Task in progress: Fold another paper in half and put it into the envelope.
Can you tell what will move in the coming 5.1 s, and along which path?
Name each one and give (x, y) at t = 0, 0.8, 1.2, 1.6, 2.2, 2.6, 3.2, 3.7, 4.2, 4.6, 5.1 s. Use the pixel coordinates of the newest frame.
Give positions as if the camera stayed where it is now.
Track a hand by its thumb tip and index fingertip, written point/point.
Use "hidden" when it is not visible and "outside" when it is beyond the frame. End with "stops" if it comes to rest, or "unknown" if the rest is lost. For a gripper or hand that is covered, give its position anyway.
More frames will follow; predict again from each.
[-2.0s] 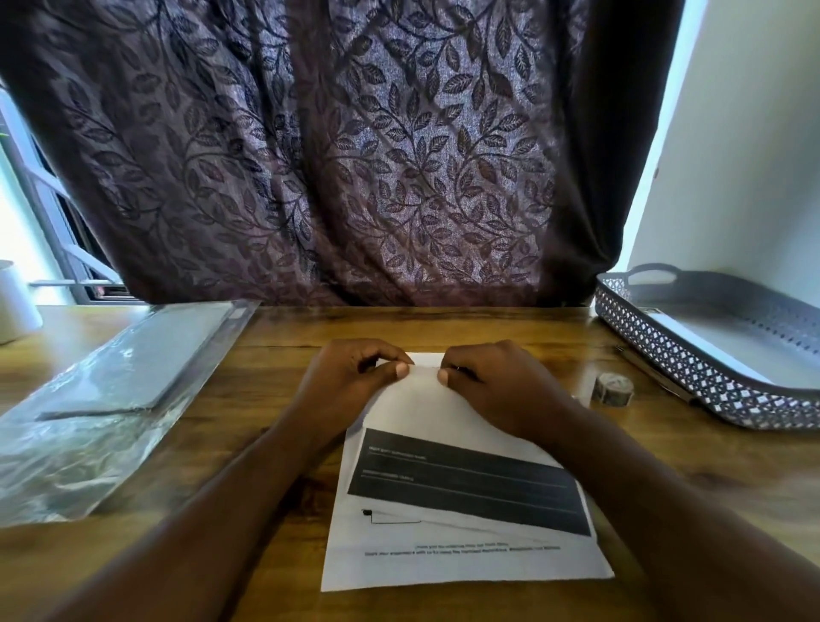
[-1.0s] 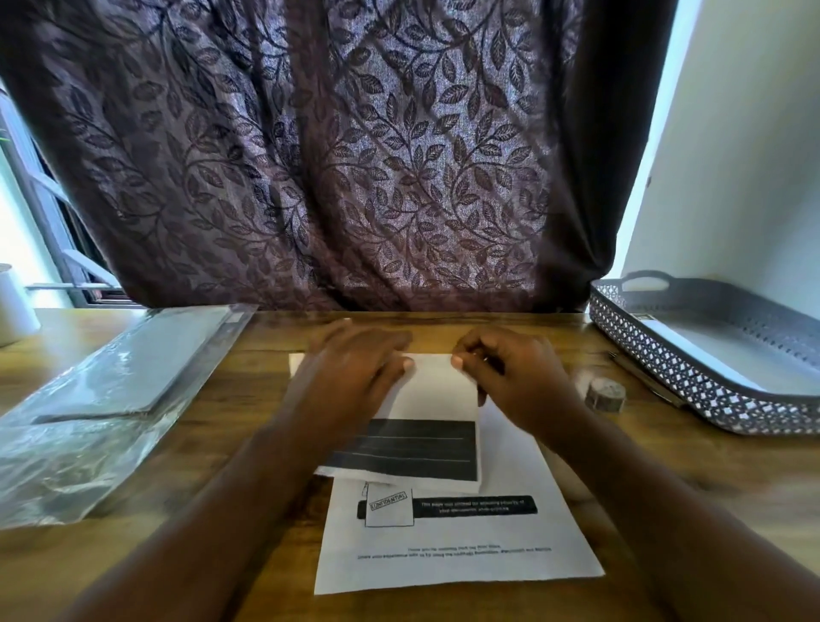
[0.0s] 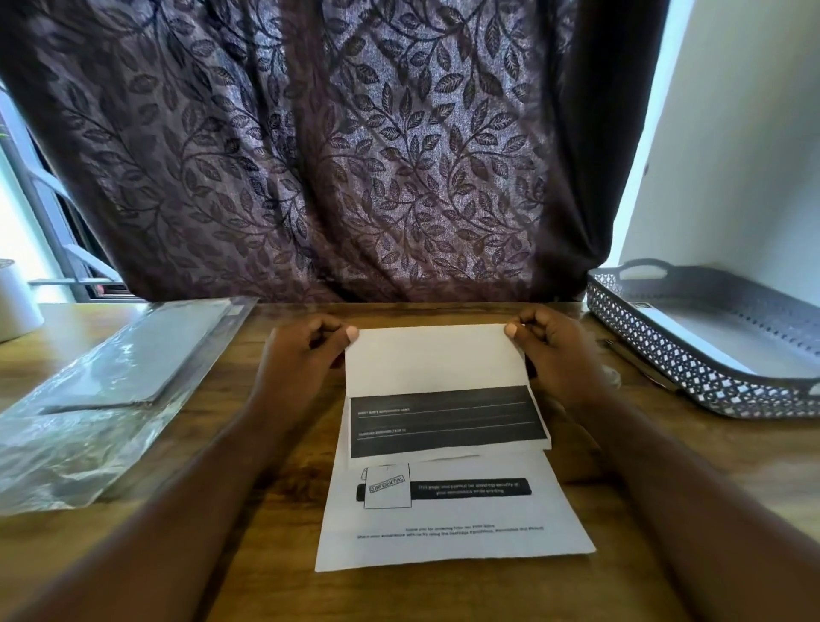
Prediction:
folded white paper with black band: (442, 389) (419, 336) (425, 335) (437, 327) (489, 310) (454, 317) (389, 296) (360, 317) (408, 311) (423, 319) (433, 347)
left hand: (353, 330)/(358, 338) (350, 335)/(362, 323) (348, 319)/(370, 320) (382, 347)/(388, 331) (416, 346)/(417, 322) (397, 343)/(404, 325) (408, 323)/(418, 310) (398, 327)/(398, 305) (333, 303)/(351, 304) (349, 318)/(372, 317) (380, 352)/(389, 347)
right hand: (508, 326)/(508, 334) (480, 355)/(481, 313) (492, 338)/(482, 328) (508, 315)/(499, 318) (441, 332)/(420, 328) (531, 294)/(500, 299) (469, 325)/(454, 326) (449, 342)/(435, 334) (480, 331)/(465, 322) (500, 318)/(481, 328) (495, 338)/(484, 338)

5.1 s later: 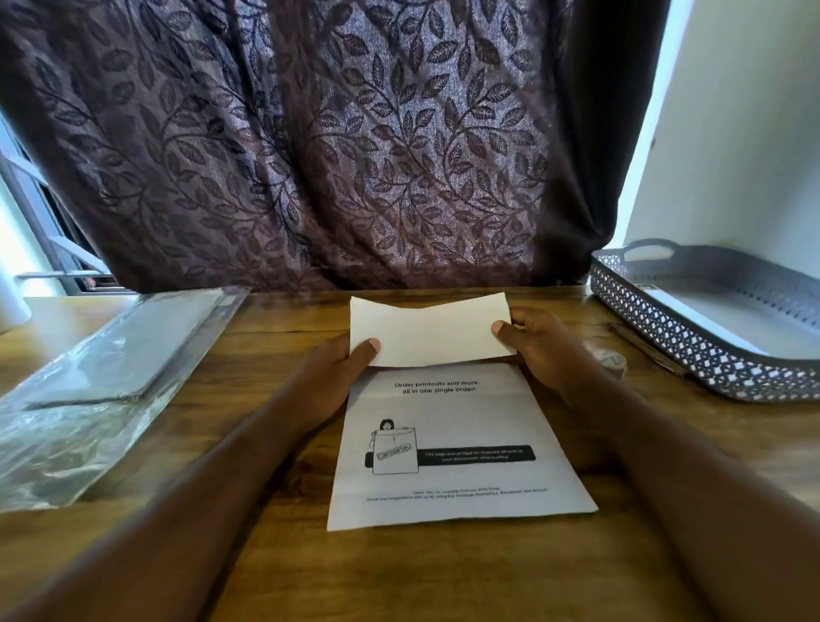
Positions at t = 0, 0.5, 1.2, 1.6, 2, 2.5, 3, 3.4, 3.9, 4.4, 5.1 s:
folded white paper with black band: (429, 333) (433, 344) (443, 381) (433, 385) stops
white envelope with yellow strip: (131, 346) (131, 346) (131, 346) (131, 346) (131, 346) (131, 346) (131, 346) (131, 346) (129, 333) outside outside
left hand: (373, 340)/(383, 335) (358, 331)/(353, 310) (361, 346)/(362, 342) (352, 352)/(360, 347) (285, 409)/(295, 383) (0, 478)/outside outside outside outside outside outside
right hand: (494, 323)/(482, 324) (502, 335)/(495, 313) (497, 355)/(500, 334) (452, 359)/(450, 360) (306, 414)/(297, 395) (11, 528)/outside (40, 450)/(61, 404) (71, 433)/(65, 397) (37, 375)/(43, 371) outside outside

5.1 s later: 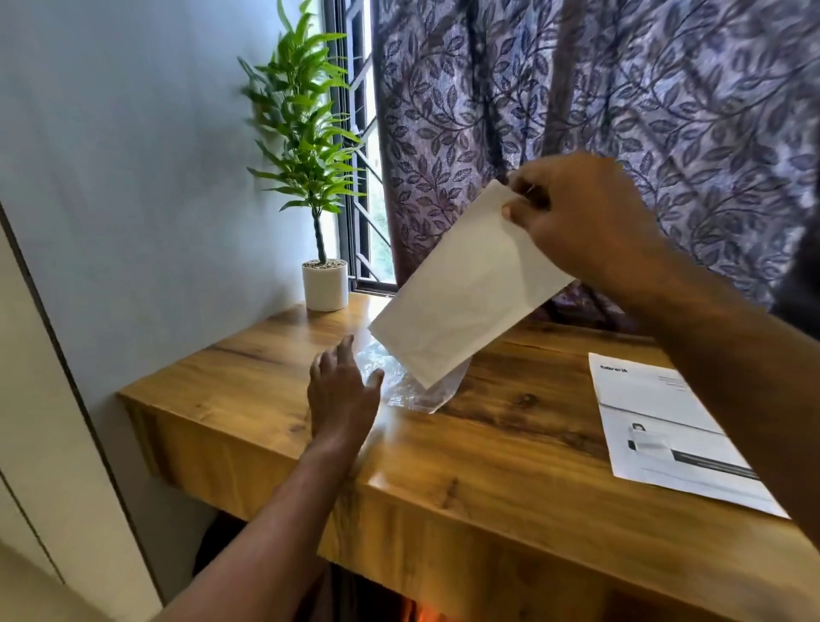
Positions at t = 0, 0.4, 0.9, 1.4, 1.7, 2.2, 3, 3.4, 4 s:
white envelope with yellow strip: (468, 285) (543, 302) (565, 401) (586, 397) (586, 413) (598, 428) (596, 429) (592, 419) (562, 367)
left hand: (381, 369)/(348, 336) (481, 290)/(505, 325) (600, 343)/(608, 339) (627, 334)/(604, 349) (654, 351)/(642, 362) (657, 360)/(650, 373) (664, 367)/(657, 370) (697, 375)/(670, 362) (685, 419)/(695, 332)
right hand: (506, 201)/(506, 187) (606, 272)/(597, 262) (681, 347)/(699, 308) (700, 384)/(693, 361) (687, 398)/(686, 366) (697, 374)/(734, 372) (695, 379)/(666, 397) (692, 394)/(673, 389) (713, 362)/(689, 353)

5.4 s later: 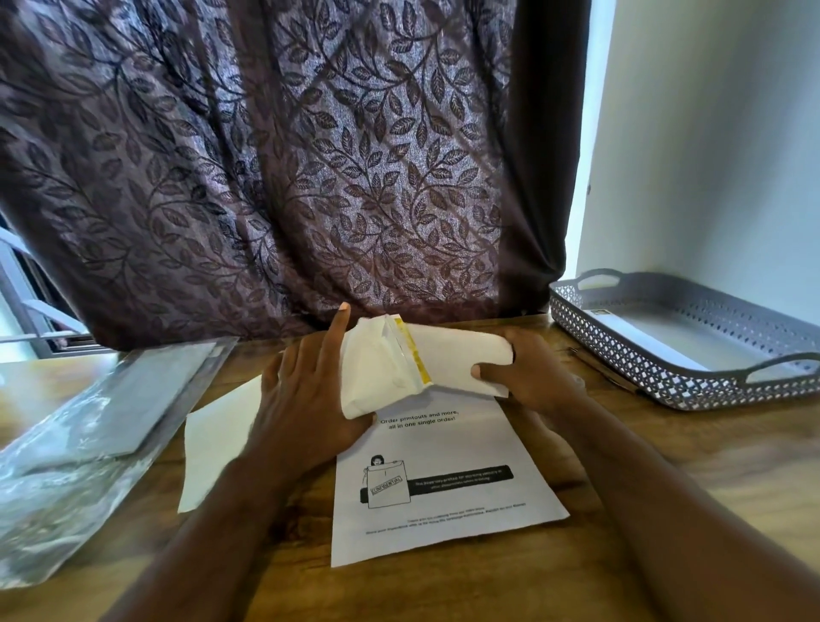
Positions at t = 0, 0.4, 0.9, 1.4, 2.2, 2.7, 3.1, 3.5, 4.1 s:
folded white paper with black band: (459, 359) (480, 302) (455, 318) (441, 350) (426, 361) hidden hidden hidden hidden
white envelope with yellow strip: (307, 404) (289, 400) (282, 405) (294, 411) (320, 411) (323, 416) (324, 418) (328, 421) (358, 421)
left hand: (381, 415)/(339, 309) (367, 408)/(316, 311) (365, 409)/(310, 308) (380, 428)/(339, 320) (403, 428)/(360, 319) (409, 429)/(364, 322) (416, 447)/(366, 320) (427, 455)/(377, 325) (336, 364)/(317, 346)
right hand: (470, 371)/(481, 342) (528, 315)/(534, 291) (516, 320)/(514, 296) (467, 339)/(475, 320) (440, 353)/(423, 360) (431, 343)/(411, 375) (447, 334)/(441, 341) (410, 386)/(431, 354) (436, 372)/(450, 353)

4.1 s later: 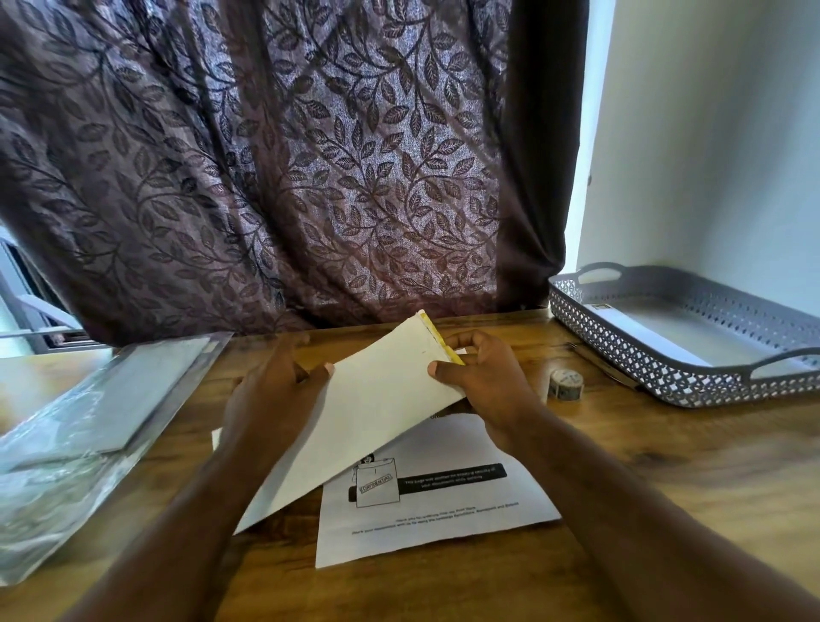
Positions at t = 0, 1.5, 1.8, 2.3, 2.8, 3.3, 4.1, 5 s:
white envelope with yellow strip: (348, 417) (368, 537) (361, 544) (372, 536) (374, 536) (383, 526) (380, 522) (391, 457)
left hand: (325, 358)/(307, 340) (398, 368)/(406, 394) (386, 400)/(395, 392) (396, 402)/(400, 387) (396, 389)/(401, 400) (401, 397)/(400, 395) (382, 383)/(378, 391) (396, 403)/(402, 392)
right hand: (428, 366)/(444, 347) (418, 397)/(421, 391) (413, 397)/(414, 392) (412, 392)/(416, 399) (404, 401)/(411, 398) (404, 392)/(410, 407) (417, 397)/(411, 404) (467, 351)/(465, 354)

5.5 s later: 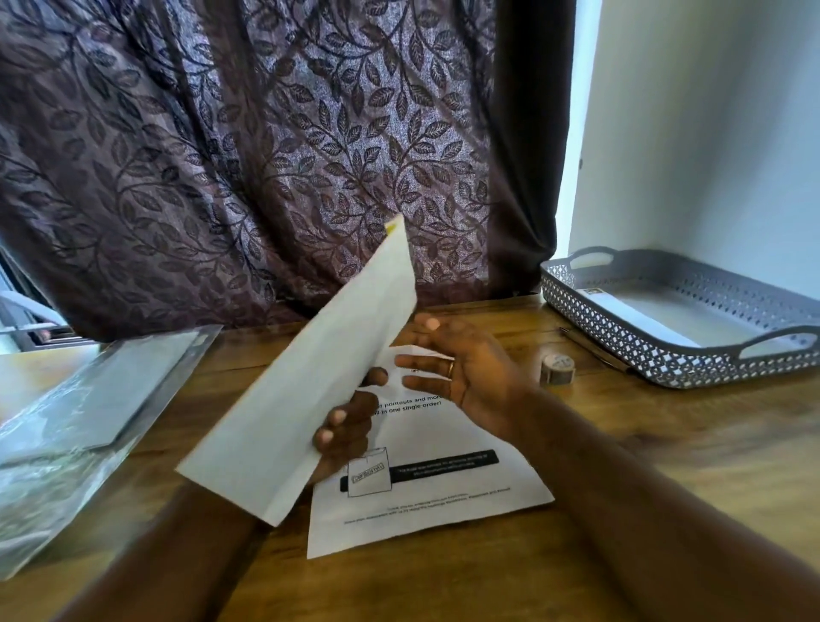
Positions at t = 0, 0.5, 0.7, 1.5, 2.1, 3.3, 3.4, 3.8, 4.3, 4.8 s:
white envelope with yellow strip: (404, 423) (428, 400) (457, 458) (457, 483) stops
small roll of stamps: (556, 369) (556, 369) (556, 369) (558, 370) (436, 364) (412, 379) (412, 382) (419, 391) (441, 372) (539, 368)
single small stamp: hidden hidden hidden hidden hidden hidden hidden (408, 391) (401, 383) (398, 377)
right hand: (430, 320)/(412, 327) (455, 315)/(445, 319) (448, 362)/(459, 370) (566, 381)/(563, 343) (438, 378)/(441, 369) (421, 395)/(429, 385) (419, 403)/(428, 387) (434, 409)/(429, 397) (449, 384)/(454, 364) (536, 372)/(544, 345)

